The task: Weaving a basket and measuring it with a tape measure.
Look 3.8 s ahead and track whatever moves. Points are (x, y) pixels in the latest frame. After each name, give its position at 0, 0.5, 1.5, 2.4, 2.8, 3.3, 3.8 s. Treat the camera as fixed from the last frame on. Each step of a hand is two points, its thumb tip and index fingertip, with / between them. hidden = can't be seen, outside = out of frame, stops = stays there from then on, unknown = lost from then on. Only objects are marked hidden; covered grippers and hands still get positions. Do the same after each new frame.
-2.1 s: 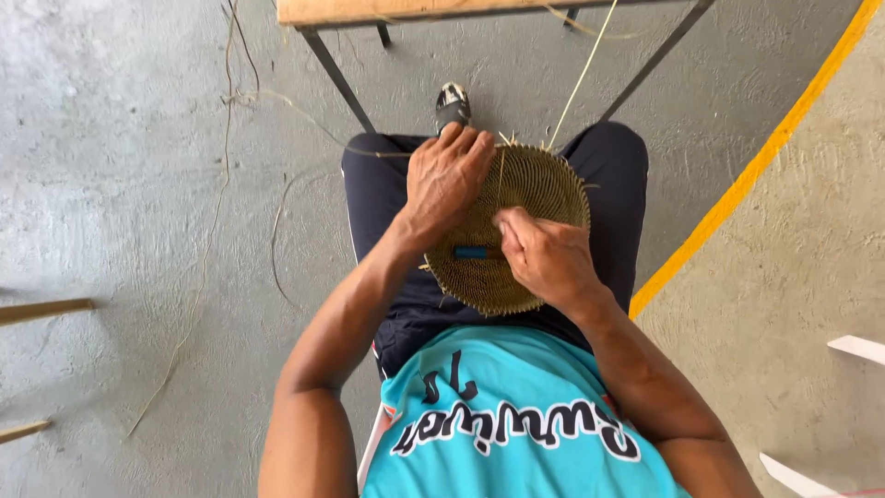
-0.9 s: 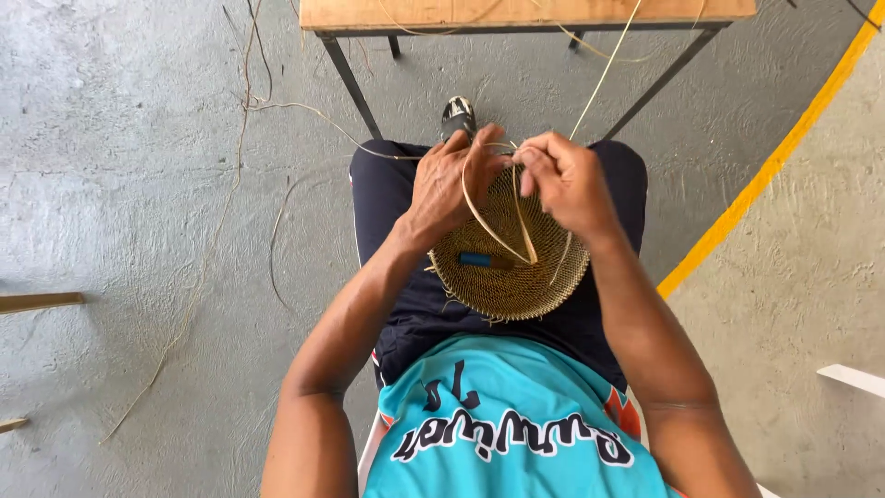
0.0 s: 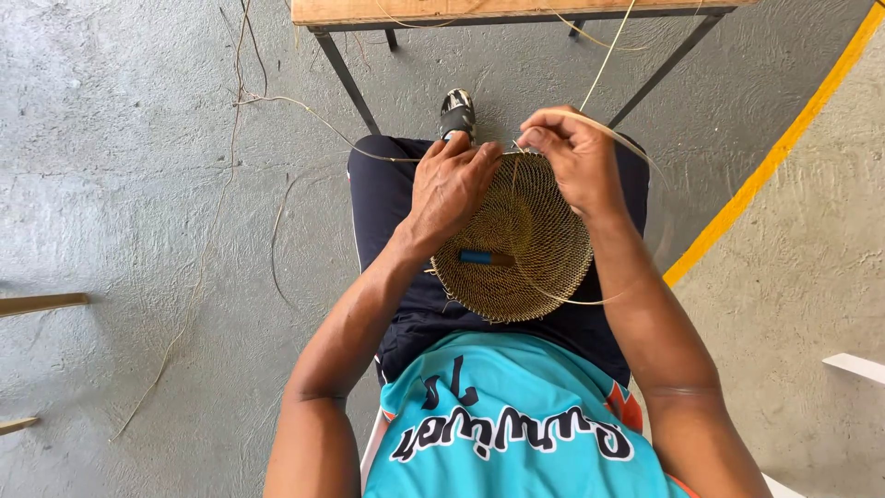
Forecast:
thin tan weaving strand: (588, 302) (607, 259) (569, 60) (515, 181) (524, 191) (560, 193) (529, 186)
left hand: (500, 164)/(496, 150) (498, 166)/(496, 151) (496, 156)/(499, 144) (490, 155)/(507, 131) (496, 167)/(516, 143) (489, 157)/(496, 135) (493, 155)/(495, 139)
right hand: (529, 132)/(528, 127) (520, 129)/(526, 124) (514, 143)/(519, 137) (572, 239)/(574, 239) (505, 108)/(493, 93) (512, 123)/(511, 124) (505, 131)/(506, 137)

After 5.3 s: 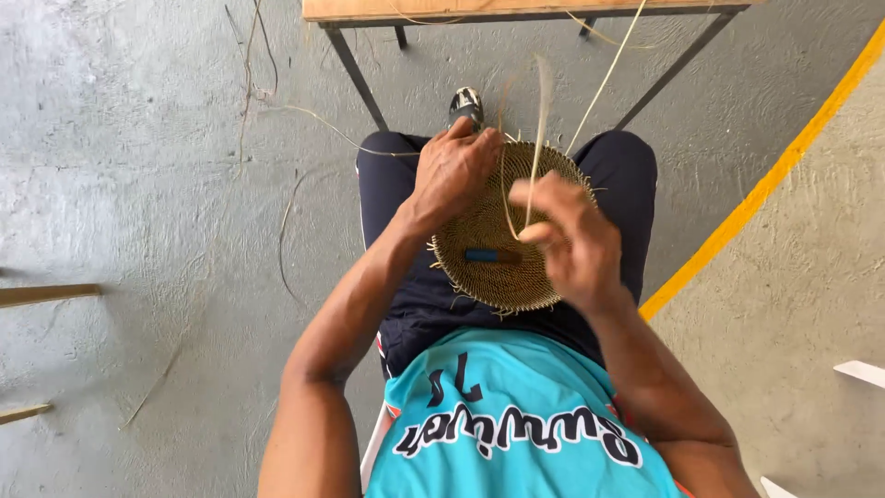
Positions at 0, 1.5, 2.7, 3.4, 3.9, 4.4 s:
thin tan weaving strand: (532, 187) (498, 174) (519, 169) (508, 142) (505, 148) (504, 141)
right hand: (521, 227)/(521, 210) (478, 287)/(464, 275) (502, 144)/(501, 141) (505, 143)/(505, 148) (502, 146)/(506, 148) (513, 177)/(513, 157)

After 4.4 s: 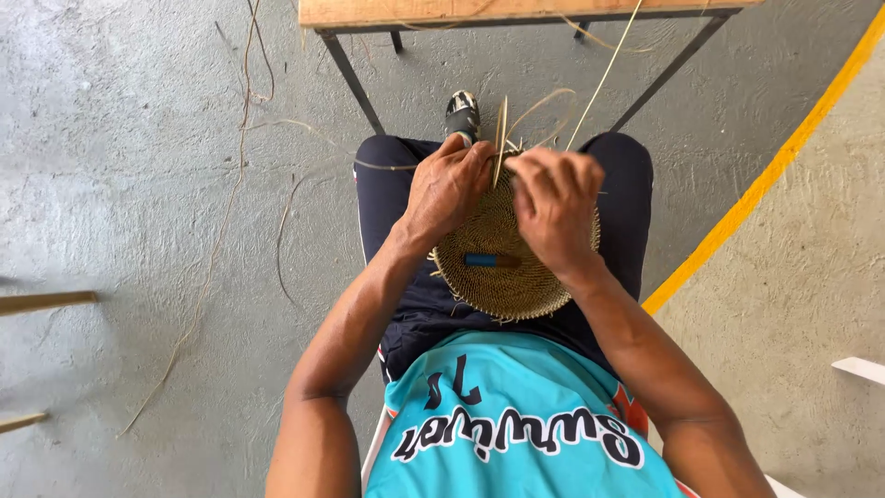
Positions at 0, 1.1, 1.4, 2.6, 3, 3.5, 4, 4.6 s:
round woven basket: (514, 235) (518, 245) (518, 246) (515, 253) (516, 254) (511, 251) stops
thin tan weaving strand: (502, 138) (494, 230) (531, 267) (581, 305) (586, 312) (580, 308) (581, 304) (565, 286)
left hand: (489, 163)/(490, 144) (491, 167)/(483, 149) (499, 168)/(495, 154) (512, 184)/(475, 179) (510, 202)/(488, 195) (501, 185)/(500, 166) (495, 205)/(507, 179) (506, 181)/(511, 161)
right hand: (512, 175)/(511, 154) (494, 310)/(490, 301) (555, 182)/(552, 159) (532, 184)/(541, 176) (526, 186)/(544, 183) (539, 184)/(554, 170) (540, 181)/(552, 174) (533, 180)/(542, 168)

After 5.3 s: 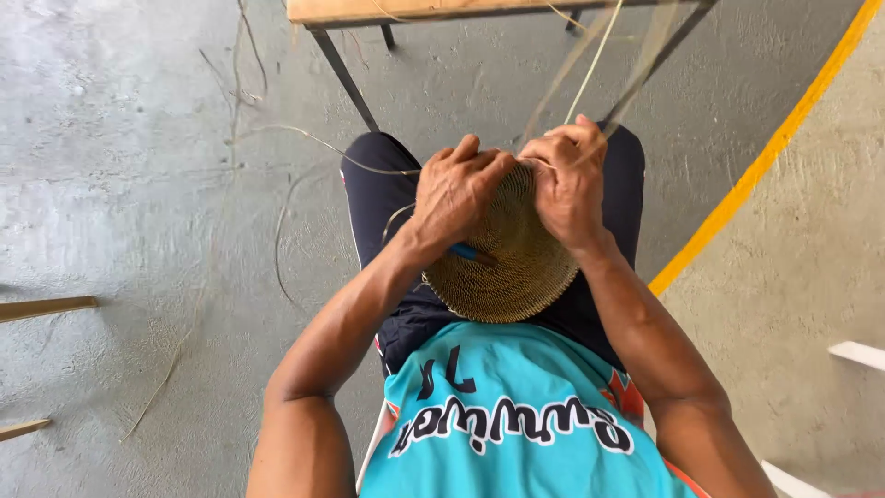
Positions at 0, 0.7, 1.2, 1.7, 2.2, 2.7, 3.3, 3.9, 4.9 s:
thin tan weaving strand: (567, 69) (525, 72) (487, 224) (470, 126) (582, 165) (487, 222) (532, 216) (531, 210) (516, 148)
left hand: (495, 184)/(507, 163) (496, 160)/(516, 129) (491, 161)/(516, 136) (496, 183)/(519, 144) (495, 171)/(515, 141) (495, 188)/(508, 157) (488, 187)/(492, 166) (490, 190)/(497, 163) (491, 178)/(491, 165)
right hand: (527, 156)/(528, 153) (508, 156)/(514, 148) (455, 332)/(450, 334) (557, 159)/(560, 148) (664, 130)/(721, 90) (504, 144)/(504, 133) (513, 150)/(512, 152) (509, 158)/(512, 156) (515, 186)/(513, 164)

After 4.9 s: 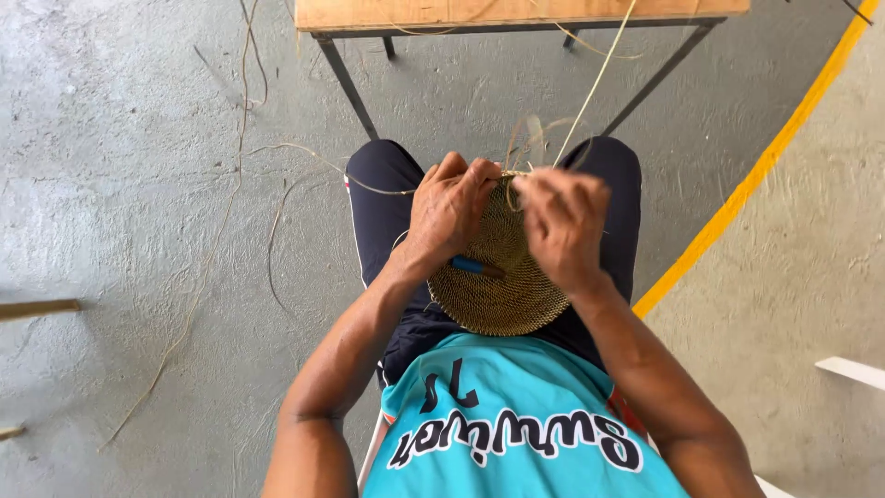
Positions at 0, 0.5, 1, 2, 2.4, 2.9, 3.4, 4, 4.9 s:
round woven basket: (505, 255) (514, 249) (509, 245) (510, 242) (513, 241) (512, 231) (504, 267) stops
thin tan weaving strand: (523, 152) (526, 109) (506, 240) (499, 81) (522, 94) (492, 212) (530, 268) (534, 274) (528, 260)
left hand: (496, 181)/(497, 168) (491, 182)/(495, 161) (487, 176)/(487, 163) (486, 165)/(483, 158) (487, 165)/(484, 159) (484, 158)/(485, 148) (491, 206)/(499, 182) (498, 213)/(494, 189) (498, 212)/(496, 188)
right hand: (520, 190)/(520, 168) (493, 232)/(493, 211) (483, 316)/(485, 312) (496, 162)/(503, 159) (485, 203)/(492, 181) (470, 320)/(469, 313) (522, 171)/(526, 164) (512, 174)/(517, 169) (505, 182)/(509, 182)

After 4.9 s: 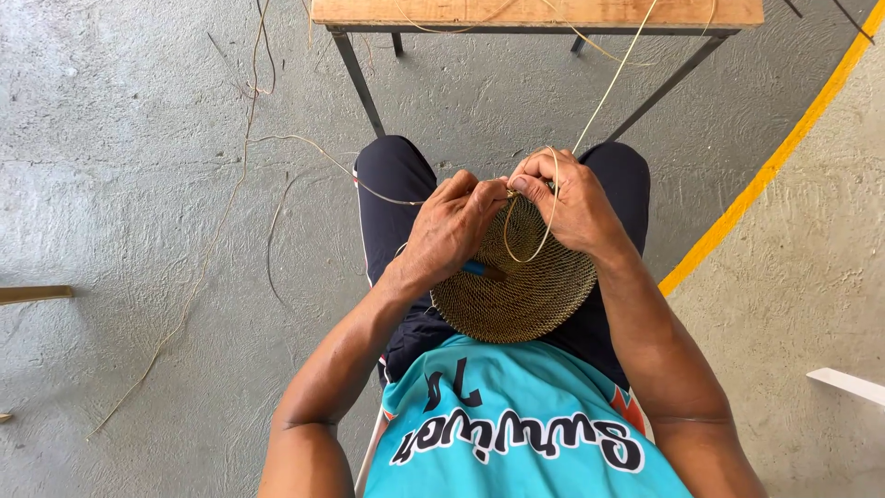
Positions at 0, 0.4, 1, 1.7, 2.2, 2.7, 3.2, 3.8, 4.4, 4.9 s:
blue-handled awl: (481, 270) (481, 270) (480, 266) (560, 145) (554, 143) (553, 142) (547, 144) (549, 146) (531, 154) (538, 152)
thin tan weaving strand: (532, 257) (532, 252) (487, 159) (459, 235) (467, 229) (464, 235) (467, 239) (474, 232) (466, 244) (467, 239)
left hand: (505, 208)/(504, 184) (503, 203)/(502, 182) (487, 187)/(484, 176) (496, 224)/(495, 203) (499, 230)/(499, 209) (497, 231)/(500, 208) (500, 232)/(506, 207) (501, 223)/(499, 206) (500, 219)/(496, 206) (498, 222)/(497, 199)
right hand: (513, 180)/(516, 180) (512, 177)/(516, 177) (484, 279)/(487, 259) (549, 152)/(544, 136) (547, 153)/(537, 141) (546, 152)/(538, 140) (539, 157)/(530, 147) (544, 157)/(536, 147) (527, 167)/(523, 156) (534, 165)/(528, 154)

